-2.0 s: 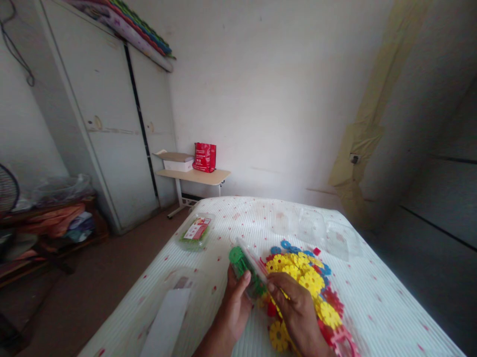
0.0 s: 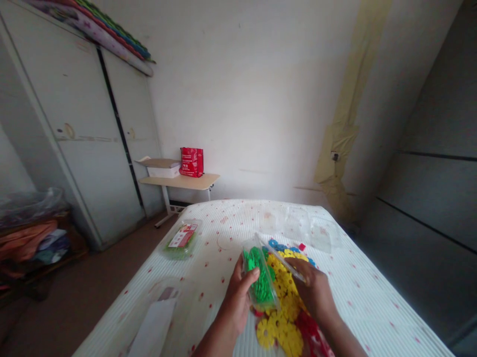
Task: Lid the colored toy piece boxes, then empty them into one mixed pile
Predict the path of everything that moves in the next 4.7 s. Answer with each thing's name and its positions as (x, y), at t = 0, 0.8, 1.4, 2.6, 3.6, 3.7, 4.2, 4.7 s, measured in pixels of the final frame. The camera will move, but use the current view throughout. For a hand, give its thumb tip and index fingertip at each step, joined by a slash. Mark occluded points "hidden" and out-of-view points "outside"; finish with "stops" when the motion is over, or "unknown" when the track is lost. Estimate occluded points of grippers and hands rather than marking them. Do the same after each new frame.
clear plastic box: (259, 278) (288, 259) (243, 270) (226, 261) (241, 225) stops
clear lid with label: (280, 258) (312, 255) (310, 250) (226, 303) (226, 303) (221, 301) (219, 302) (162, 320)
bunch of green toy gears: (259, 277) (297, 286) (288, 279) stops
left hand: (258, 268)/(252, 248) (293, 254)/(269, 230) (236, 266)/(231, 252) (202, 263)/(219, 251) (191, 264)/(195, 257) (185, 264)/(187, 258) (138, 288)/(139, 286) (134, 293)/(138, 297)
right hand: (294, 272)/(283, 264) (318, 272)/(313, 275) (316, 268)/(314, 270) (246, 301)/(238, 285) (239, 265)/(235, 260) (234, 282)/(231, 266) (234, 280)/(231, 269) (188, 294)/(195, 286)

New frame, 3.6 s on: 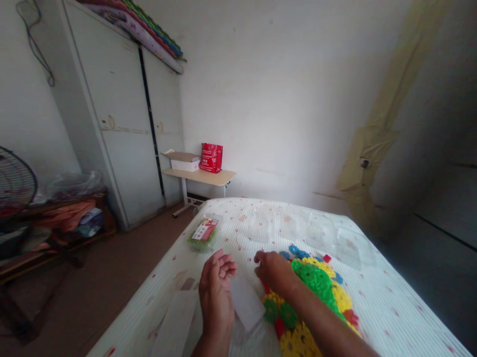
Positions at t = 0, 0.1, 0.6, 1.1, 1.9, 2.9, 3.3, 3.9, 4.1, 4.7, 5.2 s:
clear lid with label: (247, 300) (245, 303) (243, 304) (190, 312) (173, 320) (180, 313) stops
clear plastic box: (203, 239) (203, 239) (203, 239) (203, 239) (203, 239) (233, 245) (264, 281) (283, 286) (287, 287) (284, 282) (314, 271)
clear lid with label: (205, 230) (205, 230) (205, 230) (205, 230) (205, 230) (238, 235) (271, 271) (296, 273) (305, 274) (325, 265) (347, 267)
bunch of lime green toy pieces: (203, 240) (203, 240) (203, 240) (203, 240) (203, 240) (230, 248) (265, 286) (291, 288) (297, 290) (295, 284) (335, 283)
left hand: (218, 260)/(221, 254) (213, 260)/(215, 253) (168, 276)/(168, 273) (163, 279)/(165, 284) (168, 294)/(171, 282) (173, 269)/(176, 262) (252, 267)/(265, 262) (288, 283)/(268, 258) (291, 282)/(271, 258) (282, 274)/(276, 258) (322, 265)/(296, 238)
right hand: (261, 268)/(257, 262) (256, 284)/(251, 267) (256, 282)/(252, 270) (212, 290)/(217, 282) (206, 305)/(216, 274) (254, 262)/(250, 253) (295, 314)/(285, 294) (325, 292)/(318, 304) (332, 288)/(324, 292) (364, 276)/(353, 281) (387, 279)/(374, 284)

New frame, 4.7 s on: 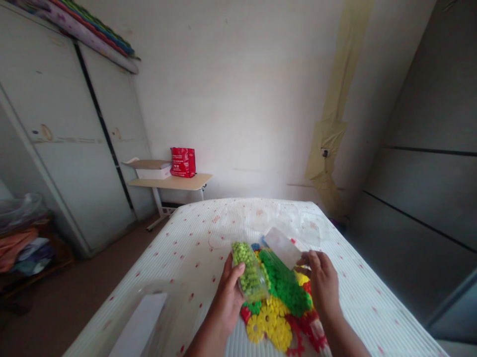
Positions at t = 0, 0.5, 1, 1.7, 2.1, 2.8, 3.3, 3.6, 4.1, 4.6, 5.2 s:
clear plastic box: (249, 272) (275, 255) (266, 246) (241, 253) (233, 257) (235, 264) (244, 271) (283, 229) (285, 231) (280, 235) (278, 236)
clear lid with label: (283, 248) (301, 245) (301, 241) (306, 231) (270, 248) (253, 256) (243, 258) (244, 260) (222, 257) (137, 317) (141, 316)
bunch of lime green toy pieces: (248, 271) (275, 262) (278, 269) (274, 271) stops
left hand: (242, 265)/(241, 250) (276, 248)/(258, 229) (268, 249)/(248, 225) (220, 252)/(229, 238) (205, 262)/(224, 243) (213, 265)/(223, 249) (223, 268)/(228, 252) (250, 289)/(259, 276) (201, 273)/(205, 270) (89, 343)/(95, 343) outside
right hand: (311, 250)/(305, 256) (328, 249)/(322, 255) (324, 253)/(320, 255) (330, 255)/(328, 256) (289, 264)/(285, 272) (273, 286)/(271, 263) (272, 294)/(265, 283) (306, 271)/(303, 264) (306, 272)/(306, 261) (300, 273)/(301, 262) (299, 272)/(299, 261)

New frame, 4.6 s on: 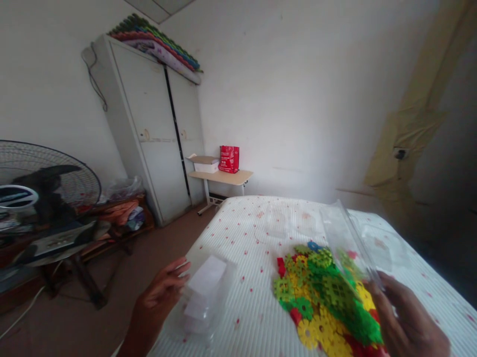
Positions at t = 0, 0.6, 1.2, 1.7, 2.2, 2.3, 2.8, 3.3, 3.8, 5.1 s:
clear plastic box: (348, 243) (346, 244) (268, 226) (248, 222) (251, 222) (251, 222) (254, 216) (253, 219) (248, 223) (248, 223)
left hand: (182, 286)/(184, 288) (170, 314)/(174, 308) (184, 291)/(185, 275) (180, 293)/(183, 278) (192, 272)/(194, 260) (215, 260)/(219, 250) (264, 233)/(270, 225) (268, 236)/(270, 234) (271, 237)/(275, 224) (314, 248)/(310, 251)
right hand: (374, 293)/(372, 281) (372, 292)/(370, 279) (282, 249)/(279, 252) (260, 233)/(257, 233) (294, 224)/(287, 221) (308, 224)/(302, 220) (311, 233)/(303, 234) (307, 237)/(300, 236) (347, 236)/(352, 232) (362, 253)/(360, 260)

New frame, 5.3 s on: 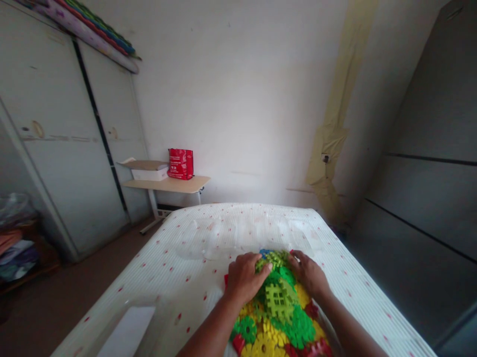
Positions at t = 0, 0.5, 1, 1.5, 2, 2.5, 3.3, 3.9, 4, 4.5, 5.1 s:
pile of colorful toy pieces: (277, 307) (276, 311) (266, 322) (268, 319) (264, 319) (265, 321) (270, 332) (274, 333) (275, 333) (263, 328) (256, 330)
left hand: (268, 265)/(262, 257) (269, 272)/(262, 264) (252, 290)/(251, 270) (250, 310)/(249, 289) (236, 306)/(230, 284) (244, 334)/(227, 287) (250, 351)/(239, 286) (265, 339)/(250, 280) (267, 342)/(251, 281) (259, 315)/(245, 270) (244, 303)/(239, 286)
right hand: (293, 256)/(290, 255) (282, 268)/(278, 260) (281, 277)/(272, 280) (293, 264)/(284, 261) (266, 264)/(265, 252) (257, 266)/(264, 258) (270, 306)/(267, 280) (275, 292)/(265, 281) (273, 295)/(263, 282) (267, 303)/(256, 269) (255, 314)/(248, 281)

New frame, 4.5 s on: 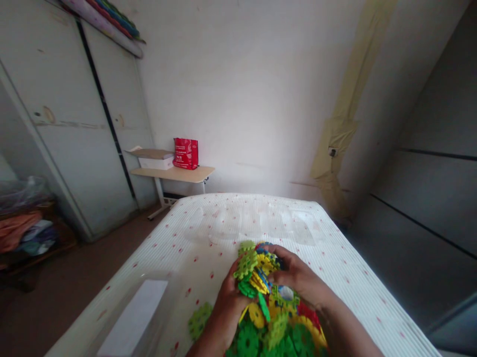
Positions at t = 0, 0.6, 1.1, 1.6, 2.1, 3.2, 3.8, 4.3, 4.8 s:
pile of colorful toy pieces: (267, 302) (260, 304) (262, 305) (260, 306) (255, 307) (262, 320) (265, 323) (259, 322) (267, 315)
left hand: (263, 291)/(250, 254) (250, 281)/(244, 268) (234, 284)/(226, 275) (243, 329)/(228, 268) (247, 298)/(235, 260) (241, 287)/(245, 267) (245, 347)/(245, 294) unknown
right hand: (272, 281)/(261, 252) (260, 289)/(254, 262) (269, 258)/(265, 252) (249, 264)/(253, 250) (245, 274)/(237, 258) (271, 306)/(264, 272) outside/(330, 315) outside/(306, 319) (291, 318)/(295, 276)

